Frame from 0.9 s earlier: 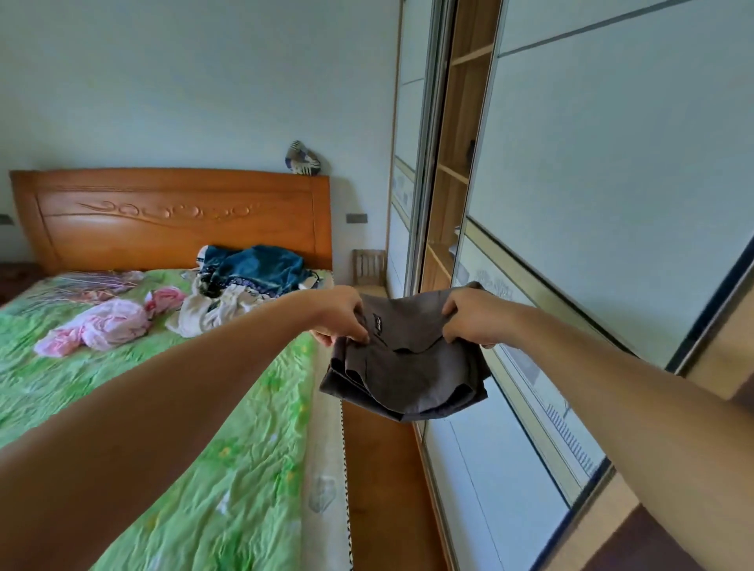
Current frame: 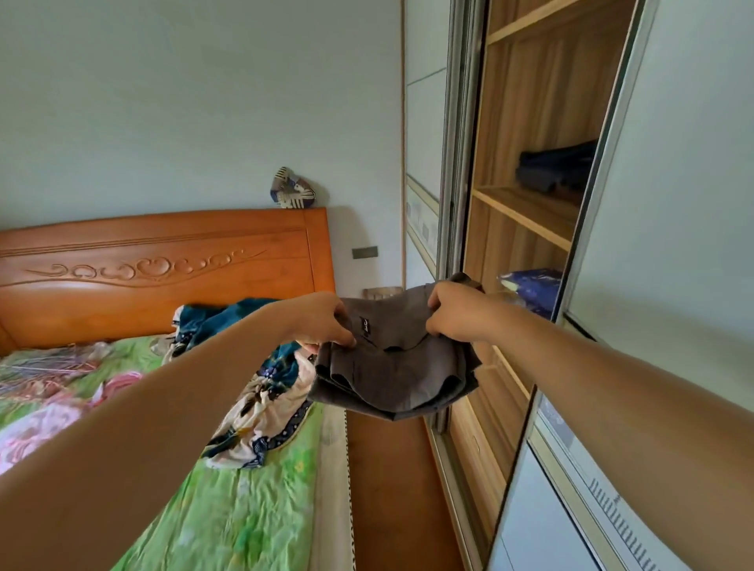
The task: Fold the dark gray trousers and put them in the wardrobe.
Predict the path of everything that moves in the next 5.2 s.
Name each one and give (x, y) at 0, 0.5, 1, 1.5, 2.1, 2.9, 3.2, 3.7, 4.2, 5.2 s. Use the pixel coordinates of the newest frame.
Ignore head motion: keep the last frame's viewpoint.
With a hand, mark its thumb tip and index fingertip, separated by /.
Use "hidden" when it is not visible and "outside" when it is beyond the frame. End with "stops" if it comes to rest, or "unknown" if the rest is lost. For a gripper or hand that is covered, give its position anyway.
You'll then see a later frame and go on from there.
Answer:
dark gray folded trousers: (397, 353) (397, 254) (422, 170) (527, 150) (670, 159) (724, 202) (709, 201) (609, 156) stops
white sliding wardrobe door: (457, 224) (457, 224) (457, 224) (457, 224) (457, 224) (457, 224) (457, 224) (457, 224) (457, 224) (429, 110)
left hand: (353, 343)/(349, 337) (369, 244)/(365, 241) (407, 167)/(407, 165) (524, 149)/(533, 146) (664, 156)/(684, 147) (736, 205)/(752, 197) (724, 195)/(735, 193) (596, 160)/(603, 162) (477, 166)/(467, 169) (461, 172)/(470, 151)
right hand: (430, 327)/(432, 319) (424, 236)/(429, 239) (455, 161)/(457, 162) (583, 149)/(586, 151) (737, 147)/outside (744, 199)/outside (737, 197)/outside (619, 165)/(651, 162) (528, 159)/(540, 164) (466, 106)/(473, 96)

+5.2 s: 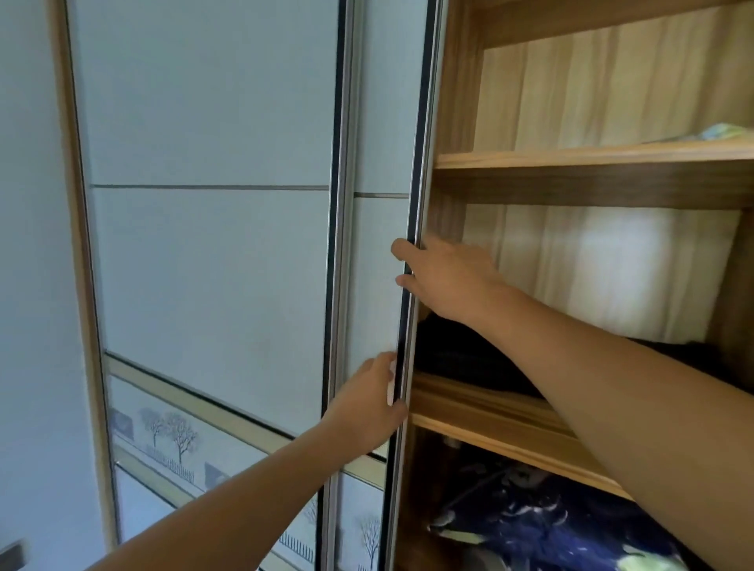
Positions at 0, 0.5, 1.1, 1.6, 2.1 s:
white sliding wardrobe door: (377, 288) (468, 308) (573, 327) (644, 332) (646, 328)
left hand: (409, 397)/(400, 348) (503, 454)/(566, 388) (715, 528)/outside outside outside
right hand: (400, 271)/(404, 252) (599, 304)/(593, 237) outside outside outside

